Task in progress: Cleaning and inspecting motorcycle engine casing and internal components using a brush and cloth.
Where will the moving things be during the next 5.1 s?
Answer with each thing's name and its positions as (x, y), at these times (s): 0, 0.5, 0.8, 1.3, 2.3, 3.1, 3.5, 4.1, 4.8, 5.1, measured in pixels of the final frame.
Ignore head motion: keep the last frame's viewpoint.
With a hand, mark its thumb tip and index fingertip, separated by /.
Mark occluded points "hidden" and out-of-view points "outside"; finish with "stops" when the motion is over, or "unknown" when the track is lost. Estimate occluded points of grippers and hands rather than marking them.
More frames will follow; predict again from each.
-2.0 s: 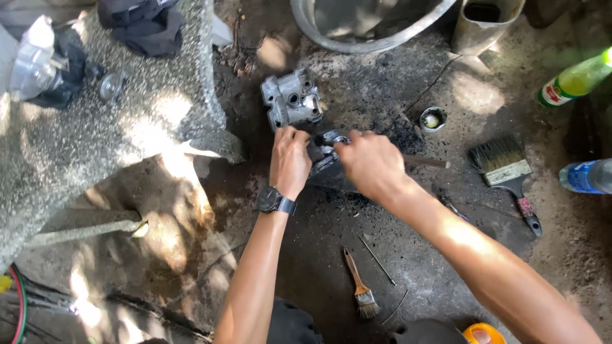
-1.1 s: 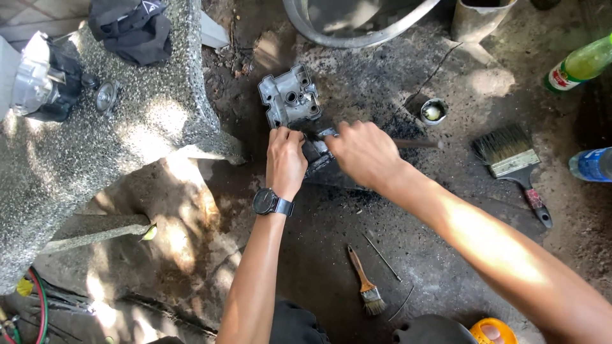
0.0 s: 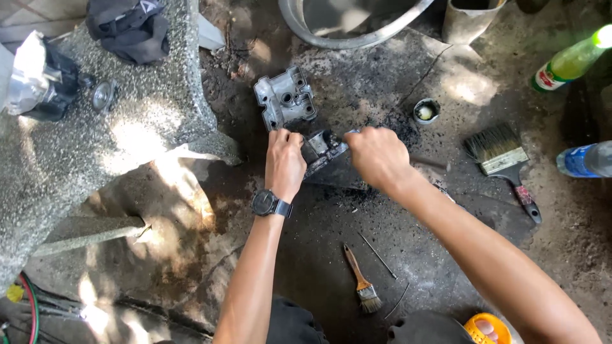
long thin wire brush: (387, 152) (392, 160) (397, 152) (405, 141) (413, 184) (392, 154) (390, 158) (376, 164) (363, 159) (364, 155)
left hand: (295, 146)/(300, 142) (293, 149)/(300, 142) (296, 151)/(301, 144) (294, 153)/(301, 143) (294, 141)/(300, 139) (298, 136)/(306, 130) (300, 134)/(307, 130) (302, 135)/(307, 132) (305, 131)/(306, 133) (309, 130)/(308, 132)
right hand: (359, 149)/(350, 146) (361, 158)/(345, 147) (355, 147)/(355, 144) (369, 140)/(363, 142) (370, 171)/(370, 168) (339, 169)/(337, 159) (344, 167)/(339, 159) (336, 176)/(328, 166) (330, 168)/(336, 165) (331, 166)/(335, 162)

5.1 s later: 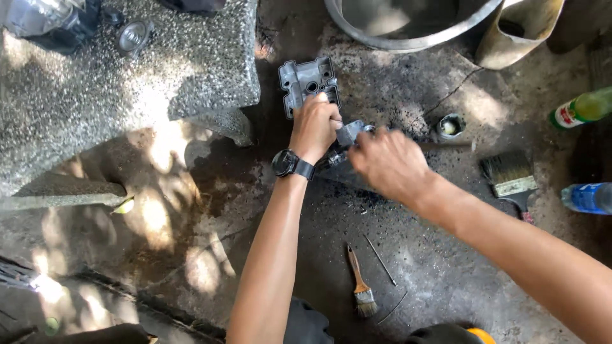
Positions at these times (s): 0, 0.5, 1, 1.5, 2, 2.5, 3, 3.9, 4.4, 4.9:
long thin wire brush: (400, 150) (396, 144) (396, 141) (425, 194) (409, 190) (409, 184) (417, 176) (420, 168) (413, 181) (435, 178)
right hand: (364, 157)/(366, 154) (364, 152)/(364, 150) (361, 148)/(360, 145) (390, 178)/(387, 169) (374, 178)/(372, 169) (369, 171)/(363, 159) (375, 165)/(369, 153) (373, 163)/(366, 148) (381, 165)/(373, 153) (407, 162)/(403, 151)

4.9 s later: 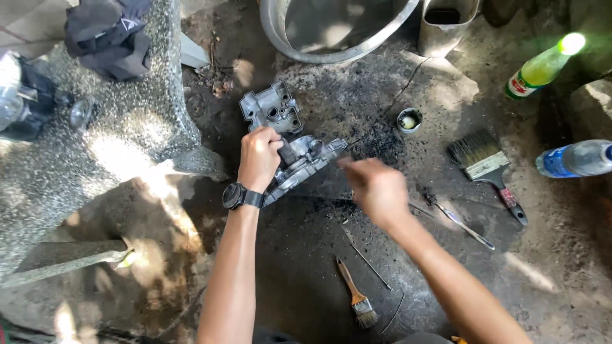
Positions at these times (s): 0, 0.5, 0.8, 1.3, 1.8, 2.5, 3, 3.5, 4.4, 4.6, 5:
silver engine side cover with round port: (296, 162) (299, 161) (301, 163) (304, 163) (300, 176) (301, 183) (299, 185) (299, 187) (301, 180) stops
long thin wire brush: (378, 184) (374, 179) (374, 182) (388, 182) (377, 174) (387, 161) (370, 198) (372, 180) (371, 188) (370, 188) (365, 193)
left hand: (276, 140)/(276, 140) (277, 144)/(276, 141) (278, 144)/(278, 141) (284, 151)/(282, 150) (284, 171)/(287, 169) (290, 175)/(291, 174) (288, 178)/(291, 175) (286, 181)/(290, 177) (285, 176)/(290, 173) stops
right hand: (349, 174)/(343, 164) (347, 173)/(340, 161) (347, 175)/(341, 164) (364, 169)/(363, 155) (348, 176)/(339, 169) (345, 175)/(337, 172) (345, 192)/(333, 184) (344, 175)/(340, 168) (346, 177)/(338, 172) (343, 181)/(337, 173) (337, 186)/(330, 175)

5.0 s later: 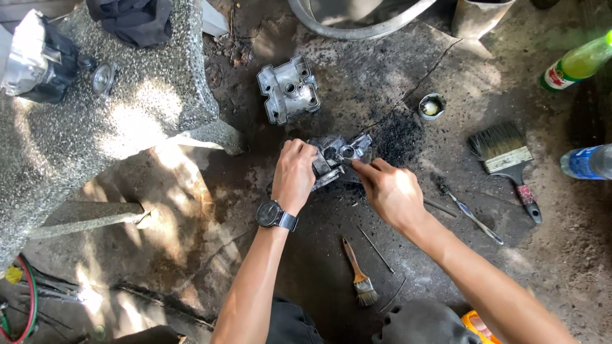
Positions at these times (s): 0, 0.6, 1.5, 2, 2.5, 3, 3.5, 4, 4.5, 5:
silver engine side cover with round port: (323, 163) (324, 169) (326, 169) (337, 164) (330, 163) (331, 164) (342, 174) (340, 172) (344, 173) (348, 169)
long thin wire brush: (390, 183) (396, 164) (387, 176) (393, 170) (415, 176) (411, 198) (399, 197) (425, 202) (408, 178) (413, 171)
left hand: (308, 158)/(313, 154) (308, 165)/(313, 163) (308, 170)/(313, 163) (323, 173)/(330, 168) (314, 164)/(316, 161) (313, 163)/(311, 157) (325, 188)/(328, 179) (324, 187)/(330, 181) (331, 184)/(331, 182) (334, 184)/(333, 184)
right hand: (360, 174)/(354, 161) (355, 157)/(350, 152) (364, 173)/(351, 166) (361, 175)/(359, 166) (383, 167)/(380, 150) (384, 189)/(378, 171) (379, 188)/(366, 174) (392, 190)/(383, 179) (378, 163)/(369, 158) (380, 160)/(372, 156)

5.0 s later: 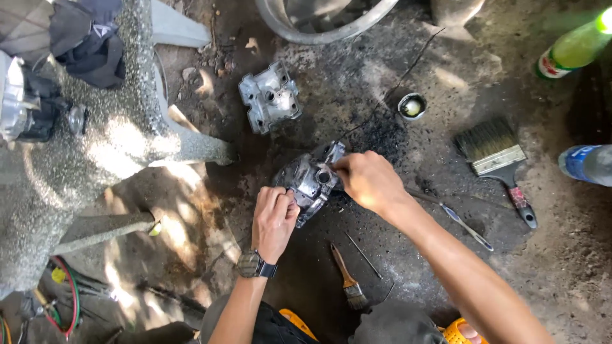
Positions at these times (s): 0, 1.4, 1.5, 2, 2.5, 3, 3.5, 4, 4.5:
long thin wire brush: (377, 182) (378, 200) (377, 195) (379, 209) (380, 216) (395, 212) (395, 215) (415, 184) (415, 202)
left hand: (293, 200)/(289, 201) (293, 218)/(290, 220) (294, 217)/(291, 219) (296, 218)/(294, 219) (297, 216)/(295, 218) (297, 213)/(295, 214) (298, 213)/(295, 211) (300, 182)/(293, 179) (311, 166)/(307, 159)
right hand: (341, 172)/(335, 167) (359, 196)/(349, 189) (358, 197)/(349, 191) (350, 189)/(345, 183) (355, 199)/(347, 194) (361, 202)/(353, 195) (360, 206)/(353, 197) (404, 193)/(404, 185) unknown

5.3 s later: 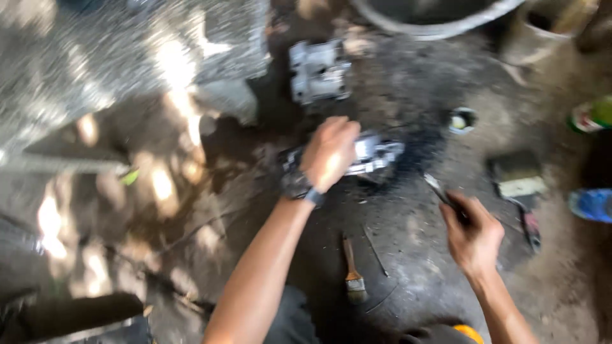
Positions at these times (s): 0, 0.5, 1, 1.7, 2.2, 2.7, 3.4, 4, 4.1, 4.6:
silver engine side cover with round port: (352, 156) (368, 156) (368, 155) (377, 154) (384, 150) (387, 149) (384, 150) stops
long thin wire brush: (457, 209) (464, 175) (468, 171) (472, 172) (437, 209) (444, 203) (431, 198) (429, 196) (432, 188) (445, 203)
left hand: (352, 140)/(350, 139) (357, 146)/(356, 144) (356, 145)/(358, 141) (357, 142)/(359, 137) (360, 136)/(359, 132) (362, 138)/(364, 134) (360, 137)/(361, 132) stops
right hand: (443, 206)/(450, 195) (419, 166)/(415, 160) (419, 165)/(409, 156) (432, 160)/(429, 151) (426, 188)/(425, 179) (431, 178)/(427, 170) (423, 180)/(417, 175) (422, 179)/(415, 174) (424, 174)/(417, 168) (431, 177)/(431, 168)

